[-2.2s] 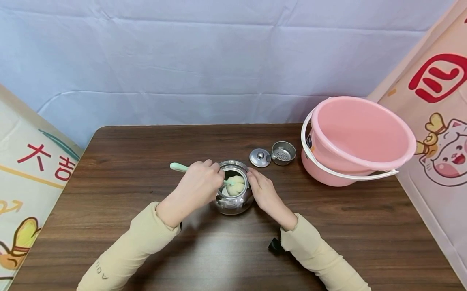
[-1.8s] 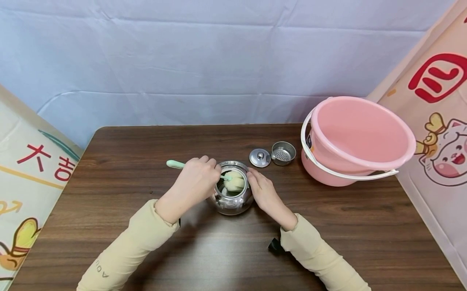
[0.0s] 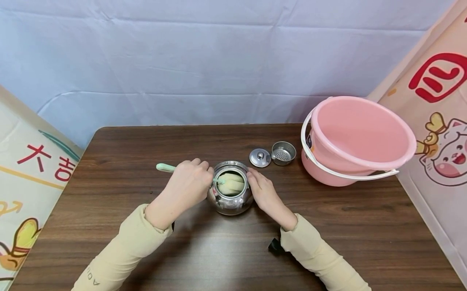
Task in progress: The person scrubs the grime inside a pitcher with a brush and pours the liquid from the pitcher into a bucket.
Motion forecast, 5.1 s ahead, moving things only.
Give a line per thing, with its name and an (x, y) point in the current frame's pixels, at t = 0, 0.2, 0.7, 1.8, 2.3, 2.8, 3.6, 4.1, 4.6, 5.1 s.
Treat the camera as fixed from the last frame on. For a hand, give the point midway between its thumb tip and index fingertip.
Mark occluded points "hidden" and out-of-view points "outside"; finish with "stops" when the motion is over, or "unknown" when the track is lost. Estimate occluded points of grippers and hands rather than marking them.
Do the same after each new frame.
sponge brush with green handle: (208, 178) (208, 177) (204, 176) (193, 164) (185, 150) (175, 140) (162, 144) (154, 150) (153, 155) (152, 160)
left hand: (206, 177) (207, 177) (202, 176) (189, 164) (183, 151) (174, 144) (161, 148) (155, 153) (154, 159) (152, 164)

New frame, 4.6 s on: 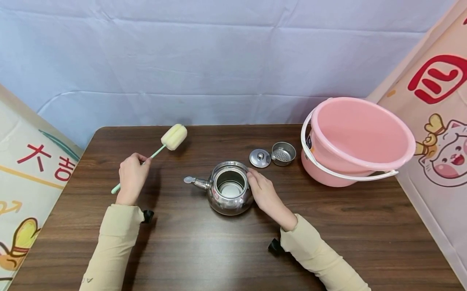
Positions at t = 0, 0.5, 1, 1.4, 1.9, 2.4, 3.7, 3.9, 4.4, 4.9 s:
sponge brush with green handle: (153, 155) (152, 160) (151, 161) (149, 163) stops
left hand: (154, 159) (152, 164) (151, 166) (148, 167) (149, 170) (148, 169) (196, 168) (201, 171) (207, 178) (207, 180)

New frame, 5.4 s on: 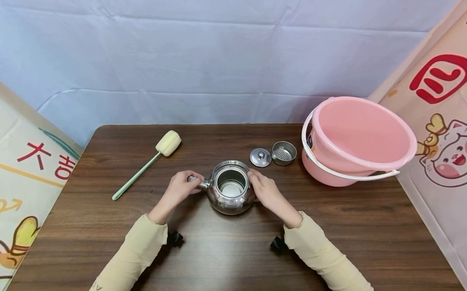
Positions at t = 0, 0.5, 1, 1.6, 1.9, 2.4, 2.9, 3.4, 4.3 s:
stainless steel pitcher with spout: (231, 188) (231, 189) (234, 178) (241, 168) (245, 164) (254, 150) (267, 135) (287, 116) (323, 88)
left hand: (208, 179) (207, 179) (209, 170) (216, 161) (221, 157) (227, 144) (238, 128) (254, 109) (284, 85)
right hand: (254, 170) (254, 170) (259, 161) (266, 148) (271, 144) (285, 135) (297, 122) (317, 103) (356, 83)

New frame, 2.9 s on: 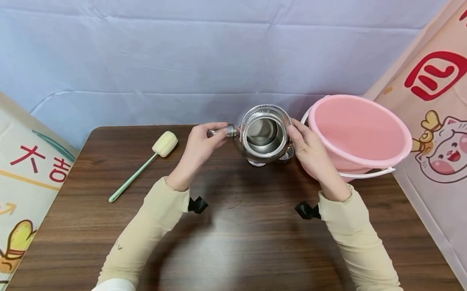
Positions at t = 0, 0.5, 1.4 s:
stainless steel pitcher with spout: (263, 134) (283, 115) (318, 87)
left hand: (234, 128) (250, 108) (280, 84)
right hand: (293, 121) (312, 101) (351, 81)

